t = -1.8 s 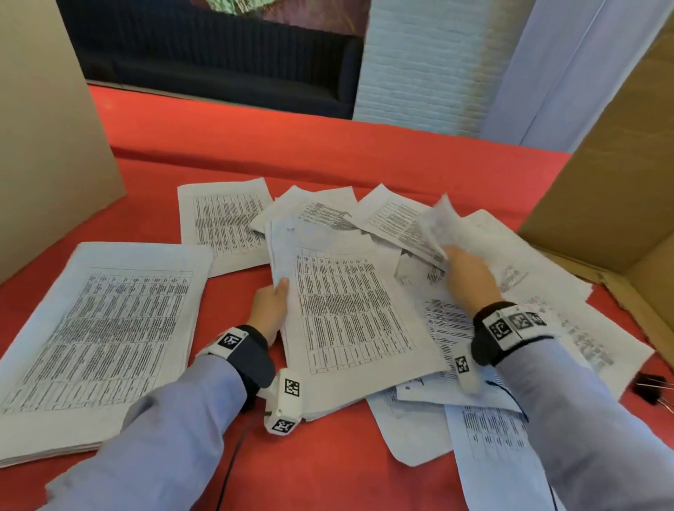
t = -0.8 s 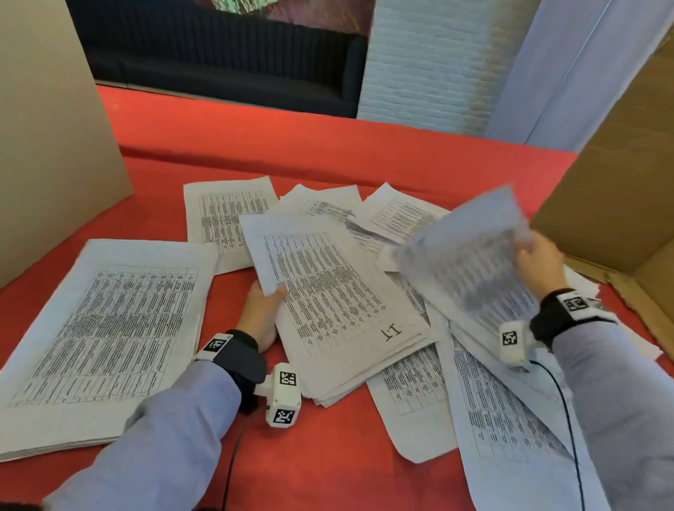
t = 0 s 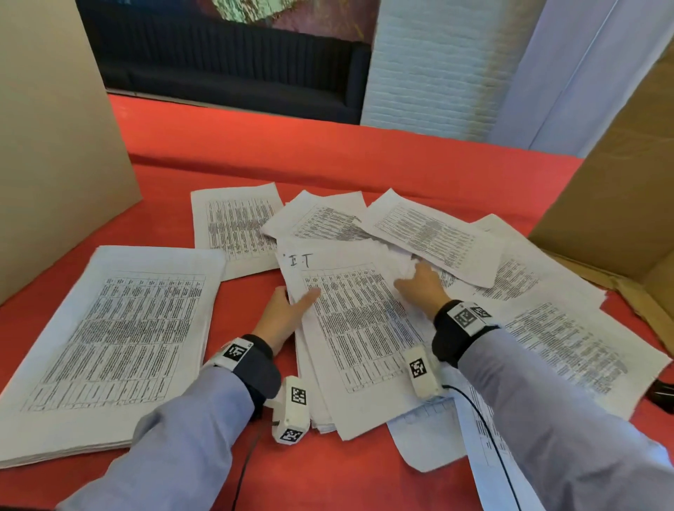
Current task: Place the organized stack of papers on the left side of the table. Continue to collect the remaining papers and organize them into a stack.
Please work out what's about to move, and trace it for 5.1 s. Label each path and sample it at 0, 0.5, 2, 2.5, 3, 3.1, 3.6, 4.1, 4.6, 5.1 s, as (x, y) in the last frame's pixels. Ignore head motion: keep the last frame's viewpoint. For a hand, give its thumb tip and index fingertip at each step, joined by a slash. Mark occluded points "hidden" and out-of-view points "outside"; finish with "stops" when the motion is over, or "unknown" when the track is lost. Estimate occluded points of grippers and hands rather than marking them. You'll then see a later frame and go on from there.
paper stack marked I.T: (358, 329) (363, 186) (347, 197) (339, 213) (351, 177) (343, 215) (264, 234) (110, 335) stops
printed sheet: (237, 227) (237, 227) (237, 227) (237, 227) (237, 227) (237, 227) (237, 227) (237, 227) (237, 227) (230, 214)
left hand: (317, 286)/(314, 289) (279, 174)/(281, 162) (272, 186)/(268, 154) (272, 195)/(282, 179) (270, 165)/(284, 155) (260, 194)/(271, 174) (183, 233)/(200, 235) (53, 302)/(49, 278) (236, 261)/(242, 266) (277, 263)/(287, 248)
right hand: (395, 283)/(415, 266) (405, 174)/(402, 173) (417, 170)/(411, 159) (438, 153)/(435, 105) (389, 155)/(389, 155) (381, 194)/(382, 184) (318, 229)/(319, 232) (207, 315)/(210, 309) (273, 256)/(273, 248) (370, 247)/(361, 241)

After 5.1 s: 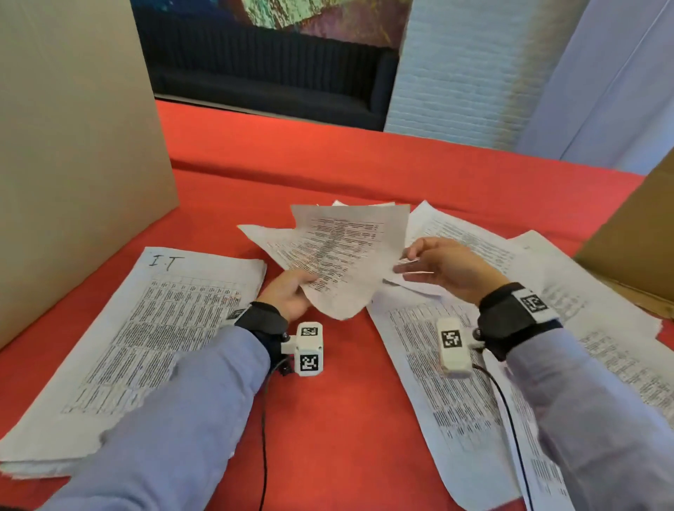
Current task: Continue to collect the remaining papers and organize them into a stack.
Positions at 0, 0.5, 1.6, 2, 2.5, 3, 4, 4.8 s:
unlabeled stack of printed papers: hidden hidden (352, 279) (320, 242) (333, 240) (382, 294) (337, 244) (342, 255)
printed sheet: (335, 253) (309, 244) hidden hidden hidden hidden hidden hidden
printed sheet: (371, 245) (372, 243) (351, 276) hidden hidden hidden hidden hidden
printed sheet: (442, 379) (442, 379) (442, 379) (442, 379) (517, 327) (390, 297) hidden hidden
left hand: (318, 276)/(329, 262) (329, 276)/(331, 268) (344, 296)/(350, 289) (319, 289)/(336, 281) (340, 303)/(347, 278) (357, 274)/(370, 290) (324, 284)/(330, 273) (321, 288)/(336, 282)
right hand: (416, 265)/(408, 259) (416, 283)/(406, 263) (326, 314)/(323, 313) (443, 302)/(416, 274) (485, 214)/(480, 226) (414, 224)/(406, 231) (431, 268)/(430, 270) (326, 267)/(324, 266)

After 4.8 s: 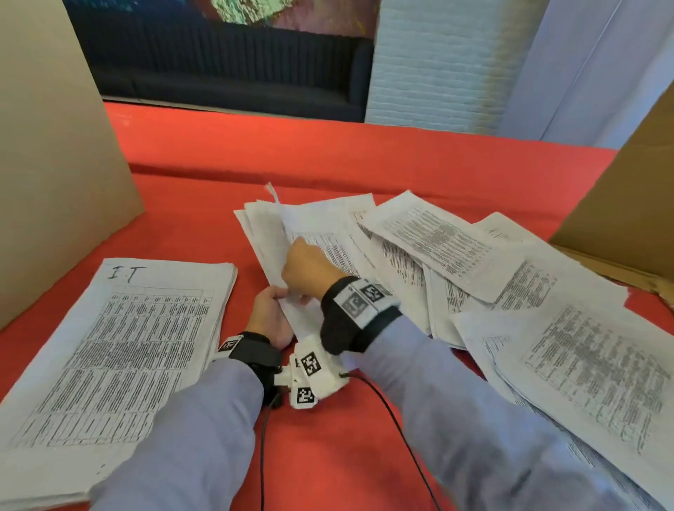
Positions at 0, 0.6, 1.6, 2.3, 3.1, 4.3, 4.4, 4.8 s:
unlabeled stack of printed papers: (311, 253) (342, 287) (378, 267) (441, 234) (380, 263) (337, 234) (340, 237) (351, 253)
printed sheet: (440, 242) (440, 242) (440, 242) (440, 242) (440, 242) (440, 242) (438, 254) (438, 213)
printed sheet: (326, 222) (326, 222) (326, 222) (363, 245) (406, 266) hidden hidden hidden
left hand: (291, 289)/(306, 282) (316, 282)/(315, 271) (337, 255)/(344, 252) (326, 267)/(329, 247) (326, 277)/(339, 266) (310, 262)/(309, 247) (312, 264)/(310, 252) (321, 280)/(328, 260)
right hand: (292, 267)/(291, 265) (382, 274)/(392, 281) (422, 284)/(418, 272) (459, 273)/(463, 259) (425, 271)/(419, 260) (453, 285)/(442, 285) (461, 285)/(450, 277) (387, 278)/(373, 263)

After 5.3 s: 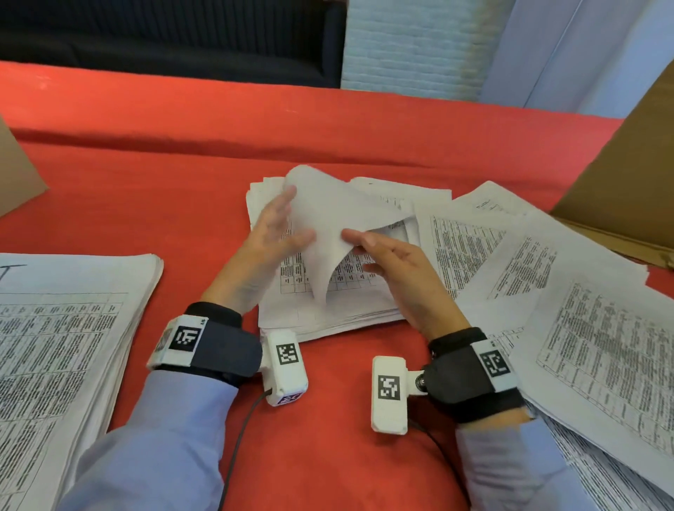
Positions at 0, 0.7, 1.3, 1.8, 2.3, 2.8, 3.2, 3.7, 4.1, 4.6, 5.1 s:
unlabeled stack of printed papers: (326, 269) (326, 269) (321, 255) (318, 249) (274, 259) (274, 259) (274, 259) (332, 258) (339, 259) (335, 262) (331, 269)
printed sheet: (332, 216) (329, 234) (320, 250) hidden hidden hidden hidden hidden hidden hidden hidden
printed sheet: (458, 251) (458, 251) (458, 251) (458, 251) (427, 166) (337, 232) (355, 236) (334, 255) hidden hidden hidden
printed sheet: (490, 200) (490, 200) (490, 200) (490, 200) (490, 200) (490, 200) (490, 200) (490, 200) (468, 233) (451, 214) (324, 245)
left hand: (323, 235)/(302, 189) (266, 281)/(276, 267) (274, 249)/(263, 249) (260, 270)/(261, 230) (312, 222)/(318, 222) (300, 252)/(312, 232) (284, 253)/(299, 249) (266, 248)/(240, 231) (287, 272)/(269, 250) (271, 242)/(254, 227) (281, 272)/(266, 242)
right hand: (365, 240)/(344, 232) (384, 246)/(393, 220) (380, 279)/(367, 236) (403, 289)/(437, 245) (403, 234)/(406, 205) (393, 247)/(399, 226) (415, 238)/(406, 241) (418, 269)/(435, 245) (445, 273)/(453, 256) (453, 235)/(450, 234) (375, 237)/(369, 238)

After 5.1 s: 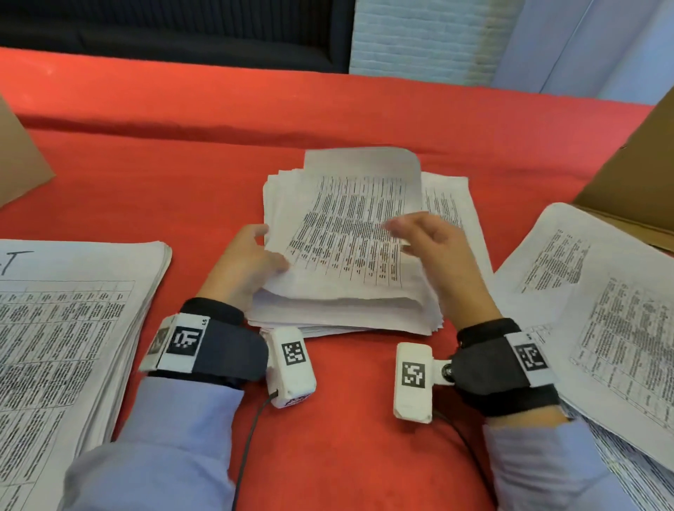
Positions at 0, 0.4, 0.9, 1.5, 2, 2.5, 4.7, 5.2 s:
unlabeled stack of printed papers: (345, 258) (342, 251) (375, 126) (328, 197) (329, 206) (328, 241) (362, 237) (364, 222)
printed sheet: (353, 227) (344, 247) hidden hidden hidden hidden hidden hidden
left hand: (294, 261)/(278, 230) (280, 240)/(259, 237) (261, 203)/(259, 165) (294, 232)/(294, 227) (299, 235)/(298, 230) (307, 259)/(288, 236) (285, 254)/(299, 236) unknown
right hand: (393, 224)/(386, 226) (405, 250)/(405, 239) (411, 221)/(416, 190) (449, 241)/(463, 240) (415, 266)/(444, 219) (399, 270)/(386, 252) (401, 260)/(397, 242) unknown

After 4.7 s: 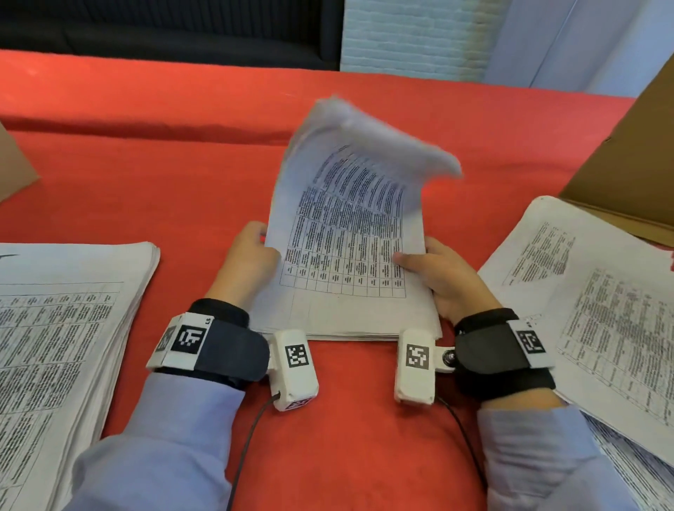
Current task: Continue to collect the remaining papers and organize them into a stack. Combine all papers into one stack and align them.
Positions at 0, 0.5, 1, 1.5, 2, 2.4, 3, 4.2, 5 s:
unlabeled stack of printed papers: (348, 232) (347, 215) (347, 191) (343, 249) (345, 259) (345, 259) (345, 259) (342, 258) (335, 252)
printed sheet: (632, 461) (632, 461) (632, 461) (632, 461) (632, 461) (471, 222) (328, 229) hidden hidden
printed sheet: (542, 253) (542, 253) (542, 253) (542, 253) (542, 253) (542, 253) (542, 253) (425, 179) (343, 249)

